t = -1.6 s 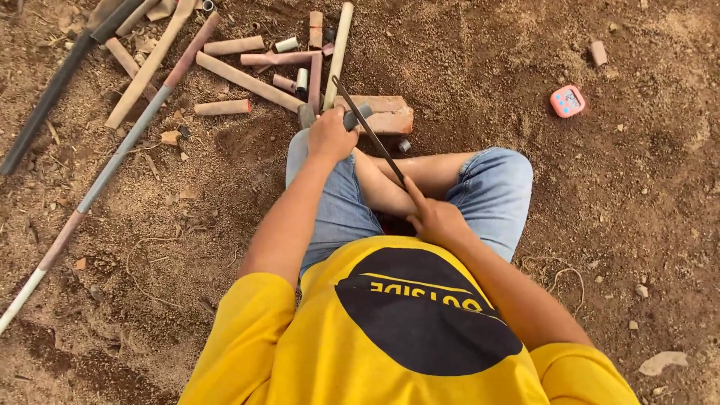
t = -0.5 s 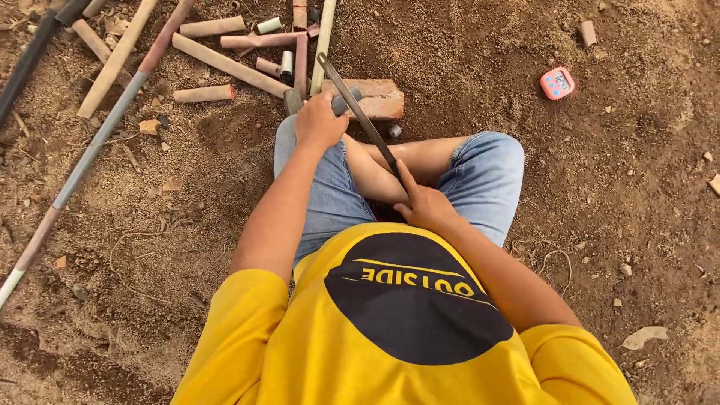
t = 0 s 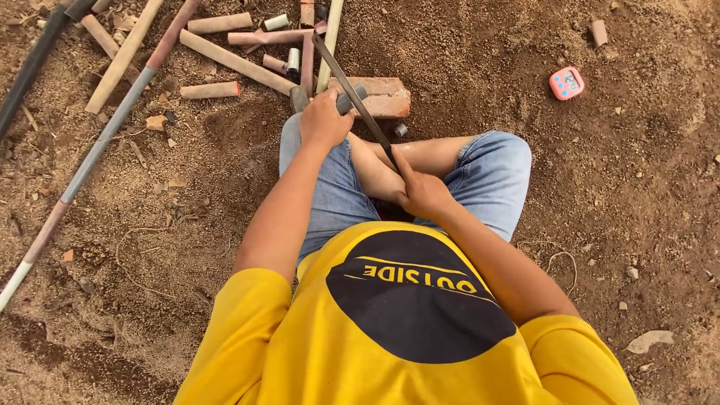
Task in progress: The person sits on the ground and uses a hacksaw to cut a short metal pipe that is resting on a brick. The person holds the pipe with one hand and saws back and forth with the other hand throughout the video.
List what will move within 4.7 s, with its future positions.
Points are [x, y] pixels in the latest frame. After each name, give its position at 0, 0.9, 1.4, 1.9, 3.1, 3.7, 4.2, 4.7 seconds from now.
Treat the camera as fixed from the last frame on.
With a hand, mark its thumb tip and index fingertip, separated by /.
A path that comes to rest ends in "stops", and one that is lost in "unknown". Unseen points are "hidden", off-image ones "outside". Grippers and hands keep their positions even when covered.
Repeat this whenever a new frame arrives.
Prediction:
hacksaw blade with black handle: [360, 106] [361, 110] [370, 123] [361, 113] [354, 99] [358, 102] [360, 114] [349, 97]
right hand: [399, 195]/[397, 147] [403, 195]/[396, 149] [408, 206]/[405, 163] [400, 201]/[397, 155] [400, 162]/[396, 138] [399, 155]/[394, 176] [399, 171]/[389, 183] [386, 156]/[371, 166]

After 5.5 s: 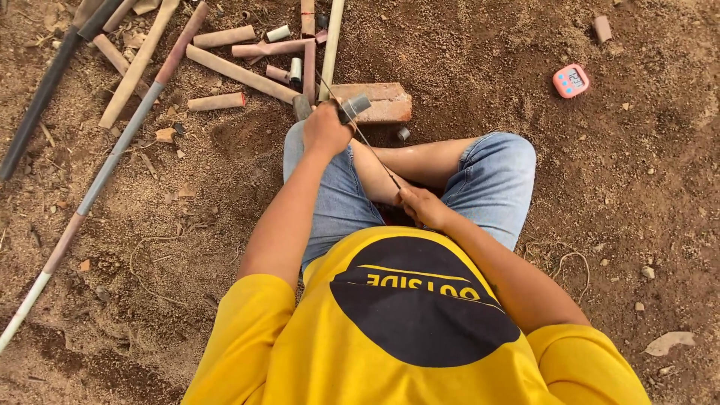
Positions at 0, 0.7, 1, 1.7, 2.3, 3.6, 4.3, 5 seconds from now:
hacksaw blade with black handle: [362, 136] [389, 131] [388, 112] [368, 125] [366, 122] [357, 107] [348, 95] [346, 96]
left hand: [348, 124]/[338, 116] [348, 110]/[338, 102] [350, 114]/[337, 99] [351, 116]/[335, 101] [351, 116]/[336, 103] [347, 118]/[340, 109] [350, 115]/[341, 104] [350, 116]/[338, 101]
right hand: [402, 187]/[401, 209] [408, 172]/[398, 193] [399, 181]/[400, 186] [414, 189]/[403, 156] [410, 193]/[399, 158] [394, 185]/[388, 141] [384, 172]/[377, 127] [390, 182]/[383, 137]

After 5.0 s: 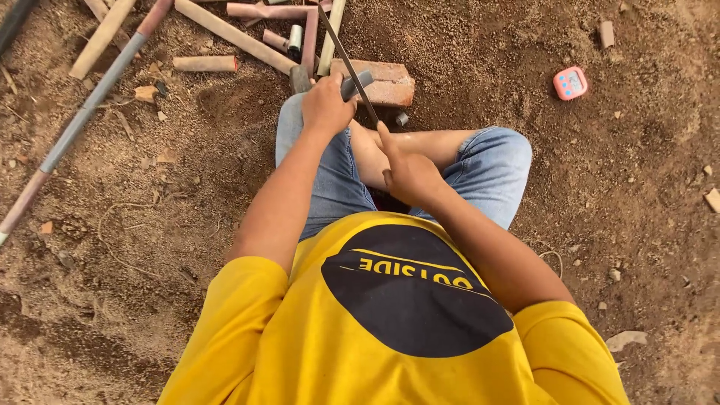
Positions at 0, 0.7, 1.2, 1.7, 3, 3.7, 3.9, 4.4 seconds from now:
hacksaw blade with black handle: [353, 77] [377, 114] [368, 100] [360, 99] [357, 87] [374, 103] [369, 94] [381, 106]
right hand: [389, 172]/[387, 125] [412, 194]/[407, 153] [402, 188]/[396, 150] [392, 174]/[383, 137] [407, 168]/[394, 134] [415, 184]/[411, 146] [408, 164]/[399, 129] [418, 186]/[416, 145]

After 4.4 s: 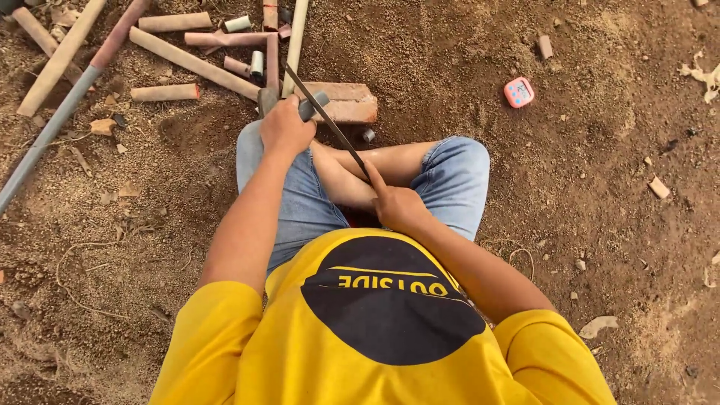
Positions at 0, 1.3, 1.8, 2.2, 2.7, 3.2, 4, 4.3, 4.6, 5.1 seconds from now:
hacksaw blade with black handle: [333, 126] [328, 120] [331, 124] [301, 88] [307, 94] [316, 105] [306, 92] [328, 121] [304, 90] [311, 97]
right hand: [377, 201]/[370, 162] [371, 188]/[359, 159] [378, 200]/[371, 164] [353, 172]/[340, 134] [351, 167]/[341, 128] [366, 186]/[355, 148] [349, 164]/[340, 127] [375, 195]/[366, 158] [349, 168]/[340, 127] [363, 175]/[351, 140]

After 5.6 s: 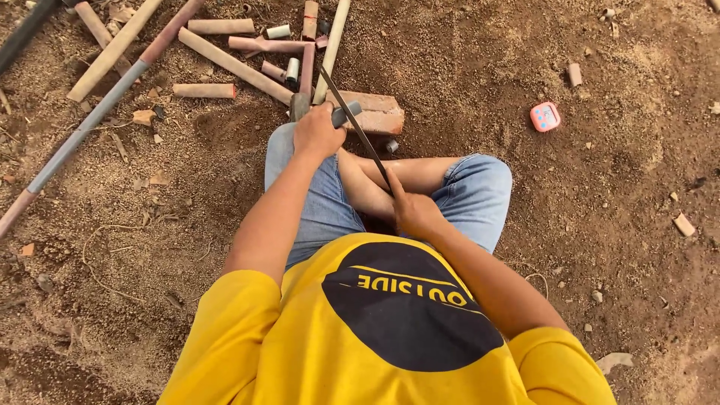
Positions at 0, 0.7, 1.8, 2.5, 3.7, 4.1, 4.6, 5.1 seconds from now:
hacksaw blade with black handle: [357, 127] [352, 118] [362, 129] [352, 115] [356, 120] [355, 124] [339, 98] [340, 97]
right hand: [398, 202]/[391, 169] [391, 189]/[383, 156] [401, 199]/[396, 165] [392, 191]/[386, 156] [393, 195]/[387, 160] [391, 202]/[383, 164] [380, 185]/[371, 146] [380, 178]/[373, 140]

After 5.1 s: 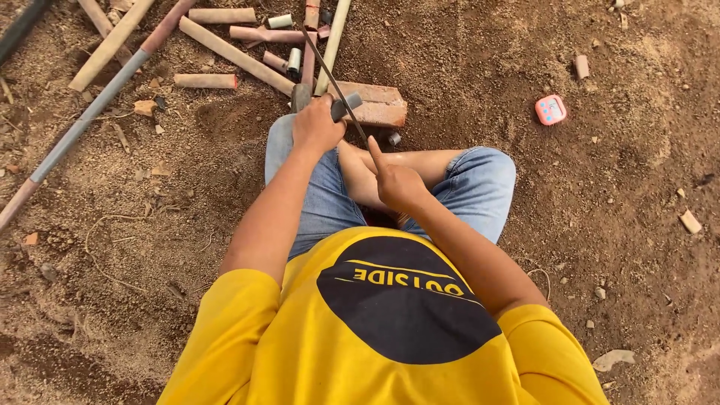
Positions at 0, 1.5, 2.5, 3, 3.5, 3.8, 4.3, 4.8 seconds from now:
hacksaw blade with black handle: [341, 94] [353, 119] [341, 103] [342, 103] [362, 130] [341, 100] [341, 101] [345, 108]
right hand: [382, 176]/[374, 138] [389, 193]/[384, 159] [368, 178]/[365, 140] [376, 186]/[371, 144] [394, 195]/[391, 161] [376, 185]/[370, 147] [369, 181]/[366, 137] [381, 192]/[376, 150]

